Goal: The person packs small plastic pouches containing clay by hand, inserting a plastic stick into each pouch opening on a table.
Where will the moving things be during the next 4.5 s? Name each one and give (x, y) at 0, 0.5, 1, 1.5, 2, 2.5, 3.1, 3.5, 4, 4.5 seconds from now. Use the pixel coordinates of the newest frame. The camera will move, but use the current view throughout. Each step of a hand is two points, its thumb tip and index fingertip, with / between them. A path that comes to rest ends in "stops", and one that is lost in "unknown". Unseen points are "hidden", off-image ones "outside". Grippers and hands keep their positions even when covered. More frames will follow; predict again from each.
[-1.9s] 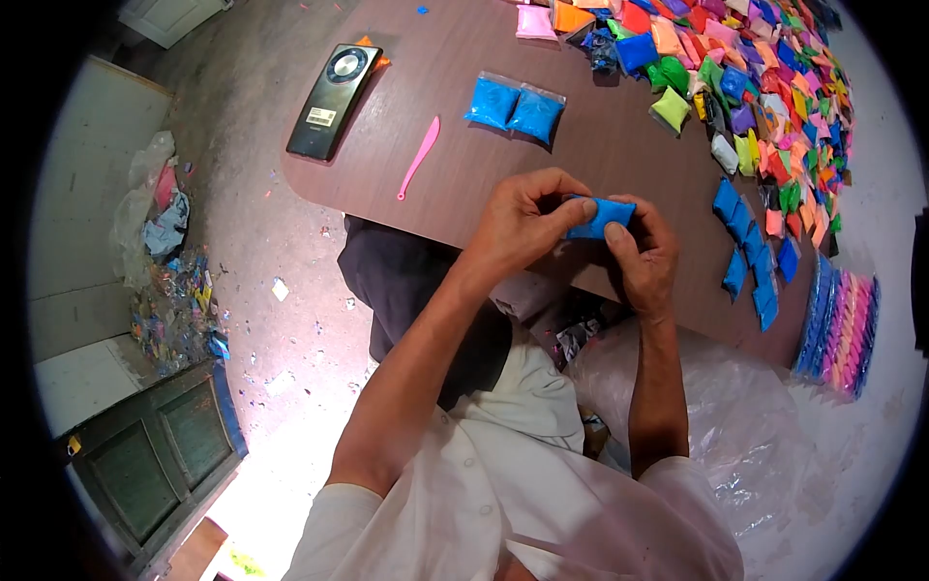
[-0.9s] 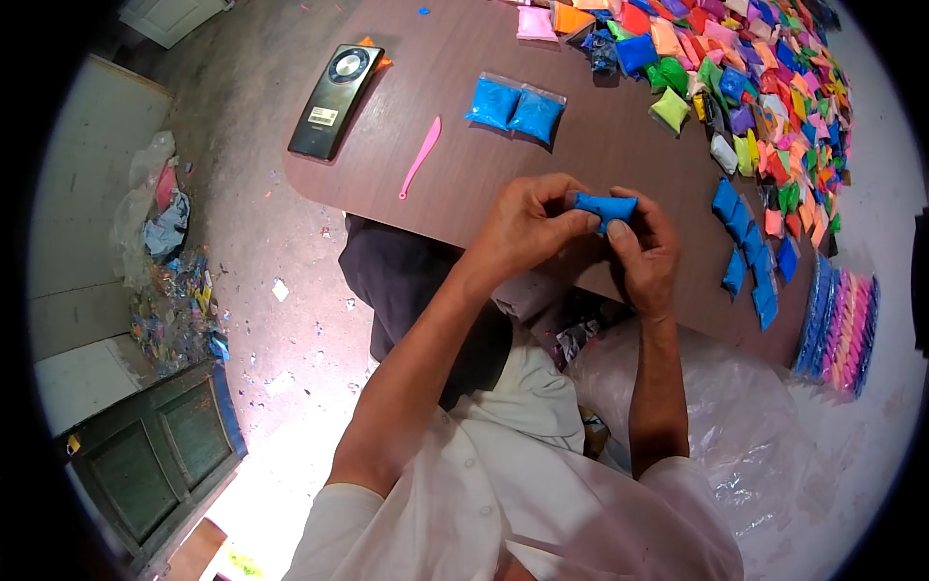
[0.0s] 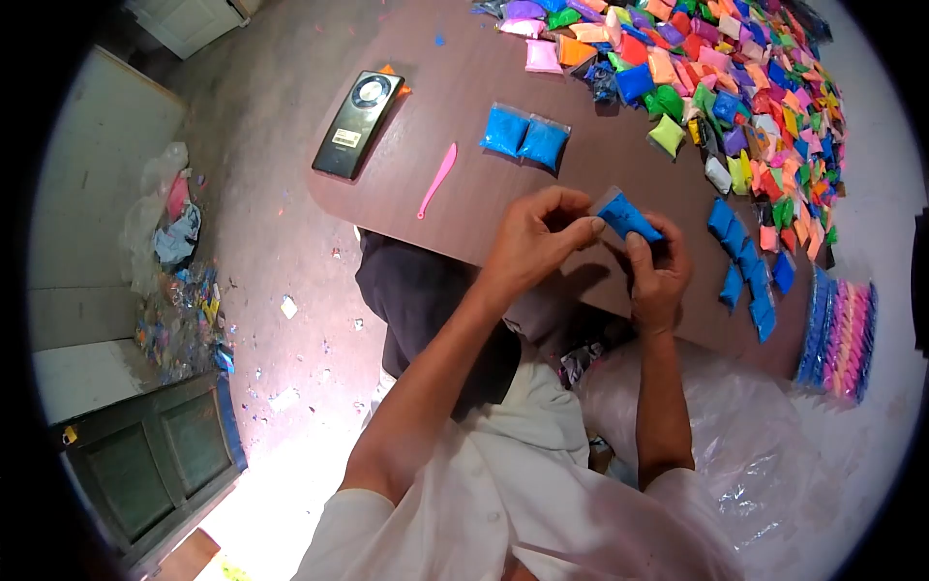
blue clay pouch: (626, 218) (585, 232) (593, 241) (600, 246) (604, 238) (605, 230) (596, 232) (591, 241) (586, 254) (583, 259)
left hand: (599, 221)/(592, 213) (587, 218)/(583, 231) (589, 220)/(592, 219) (596, 229)/(598, 223) (591, 236)/(589, 231) (588, 240)/(585, 223) (587, 246)/(586, 221) (586, 233)/(586, 226) (584, 227)/(584, 227) (471, 195)/(462, 170)
right hand: (626, 237)/(640, 216) (585, 274)/(597, 254) (601, 238)/(598, 226) (609, 237)/(604, 230) (608, 241)/(614, 220) (610, 237)/(617, 218) (619, 235)/(621, 220) (611, 237)/(614, 226) (599, 242)/(600, 232) (585, 255)/(599, 235)

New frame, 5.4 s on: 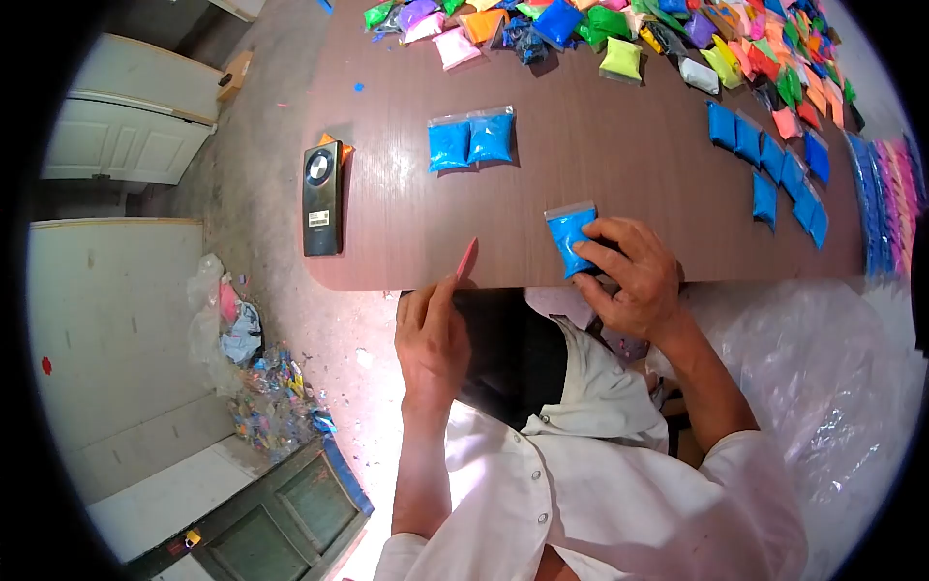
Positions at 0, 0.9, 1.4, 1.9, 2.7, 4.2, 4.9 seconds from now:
pink plastic stick: (462, 267) (560, 262) (576, 248) (568, 236) (566, 250) (517, 254) (556, 271)
left hand: (441, 304)/(452, 278) (553, 272)/(547, 274) (572, 253)/(558, 259) (559, 245)/(550, 246) (556, 255)/(545, 265) (512, 265)/(502, 274) (541, 286)/(534, 294)
right hand: (583, 276)/(583, 251) (594, 284)/(587, 270) (592, 284)/(585, 268) (592, 284)/(587, 271) (584, 284)/(584, 270) (586, 254)/(580, 238) (577, 256)/(590, 243)

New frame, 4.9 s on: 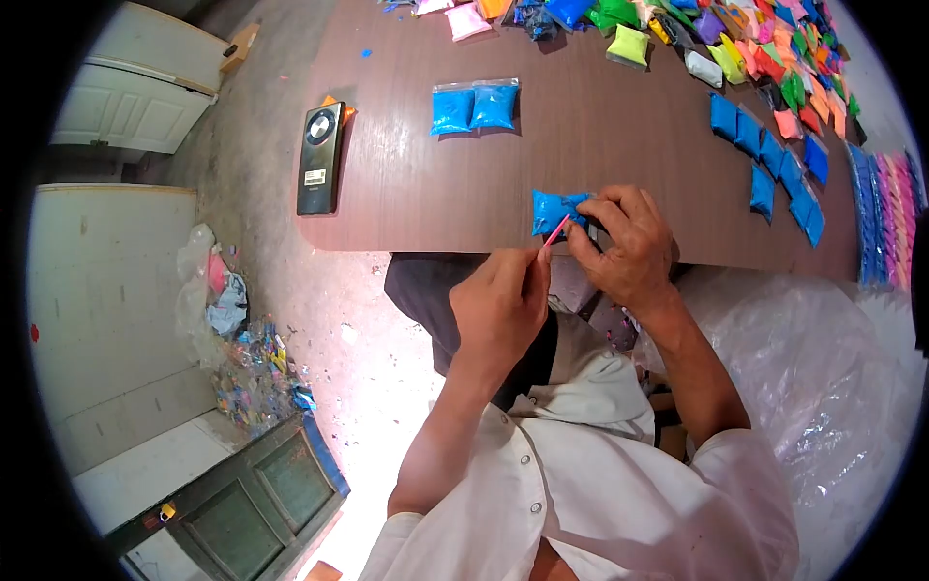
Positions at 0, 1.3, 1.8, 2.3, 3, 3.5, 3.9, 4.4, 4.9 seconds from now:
pink plastic stick: (552, 240) (547, 195) (552, 188) (550, 204) (538, 220) (431, 173) (431, 172) (423, 173) (421, 171)
left hand: (536, 251)/(528, 259) (538, 206)/(527, 219) (547, 200)/(532, 214) (536, 217)/(524, 226) (534, 231)/(522, 243) (429, 185)/(424, 198) (427, 184)/(421, 192) stops
right hand: (574, 226)/(587, 213) (575, 244)/(586, 218) (572, 244)/(585, 218) (573, 248)/(585, 217) (568, 241)/(587, 217) (559, 260)/(560, 211) (542, 274)/(555, 205) (558, 259)/(568, 195) (562, 266)/(566, 210)

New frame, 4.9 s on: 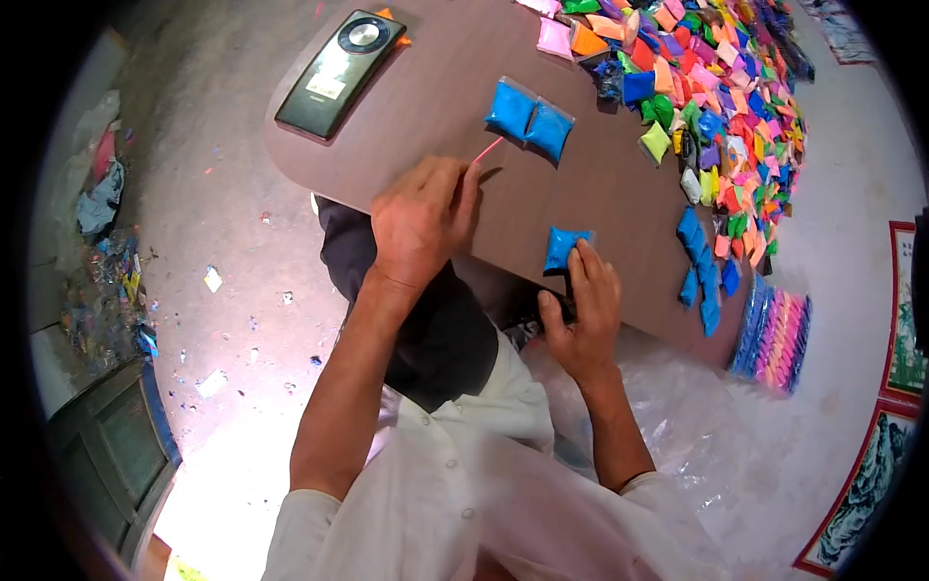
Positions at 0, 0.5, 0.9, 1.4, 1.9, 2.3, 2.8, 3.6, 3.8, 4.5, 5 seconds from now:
blue clay pouch: (568, 251) (566, 248) (568, 247) (587, 170) (581, 153) stops
pink plastic stick: (480, 155) (480, 156) (478, 156) (479, 152) (480, 153) (480, 153) (485, 154) (481, 158) (484, 159) (592, 274) (615, 284)
blue clay pouch: (690, 288) (690, 288) (690, 288) (690, 288) (690, 288) (690, 288) (690, 288) (659, 272) (596, 269) (584, 282) (587, 283)
left hand: (472, 169)/(464, 172) (471, 171)/(461, 176) (470, 168)/(462, 172) (470, 167)/(463, 172) (473, 164)/(467, 170) (473, 165)/(463, 169) (477, 166)/(468, 169) (475, 169)/(463, 172) (476, 171)/(467, 174) (580, 272)/(573, 272) (608, 285)/(597, 282)
right hand: (547, 298)/(577, 254) (541, 288)/(568, 248) (545, 272)/(569, 251) (587, 199)/(595, 182) (584, 182)/(592, 163) (588, 180)/(593, 161) (591, 188)/(603, 163) (648, 304)/(668, 288) (590, 313)/(612, 287) (582, 314)/(598, 298) (586, 310)/(599, 300)

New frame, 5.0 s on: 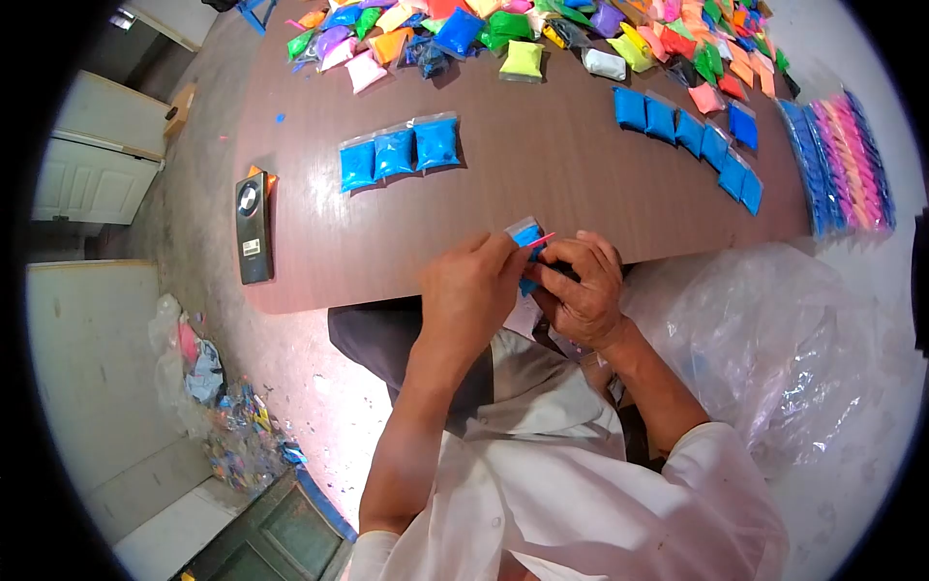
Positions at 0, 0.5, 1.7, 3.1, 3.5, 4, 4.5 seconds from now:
pink plastic stick: (530, 245) (513, 228) (512, 266) (488, 223) (529, 235) (526, 243) (525, 251)
left hand: (521, 252)/(506, 257) (501, 236)/(487, 240) (501, 280)/(490, 286) (484, 234)/(474, 238) (518, 240)/(504, 246) (518, 252)/(505, 258) (517, 261)/(505, 266)
right hand: (538, 282)/(529, 269) (539, 285)/(529, 269) (534, 285)/(528, 265) (547, 262)/(556, 243) (545, 264)/(557, 248) (547, 265)/(547, 235) (543, 263)/(549, 238)

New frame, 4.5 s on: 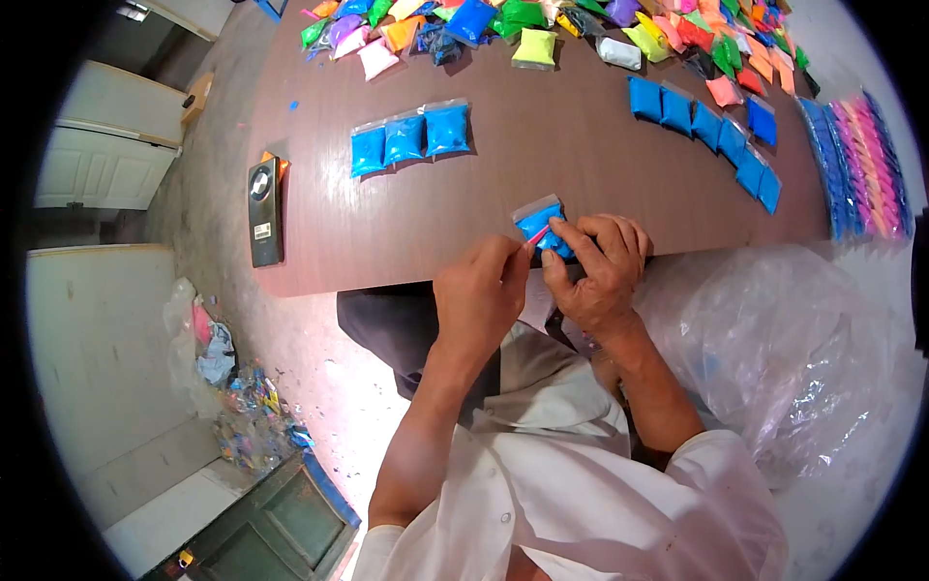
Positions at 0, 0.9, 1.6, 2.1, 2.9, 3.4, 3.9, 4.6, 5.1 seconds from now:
pink plastic stick: (533, 240) (514, 233) (531, 237) (540, 210) (487, 215) (475, 232) (493, 258) (527, 263) (517, 254)
left hand: (525, 250)/(512, 255) (505, 242)/(494, 251) (525, 243)/(516, 250) (529, 219)/(518, 221) (481, 218)/(472, 227) (471, 238)/(463, 247) (487, 269)/(478, 275) (525, 274)/(508, 291) (511, 267)/(498, 273)
right hand: (552, 252)/(558, 227) (550, 251)/(557, 229) (548, 254)/(559, 234) (552, 254)/(559, 237) (559, 261)/(559, 239) (552, 276)/(556, 250) (538, 280)/(538, 232) (543, 270)/(537, 227) (538, 269)/(536, 228)

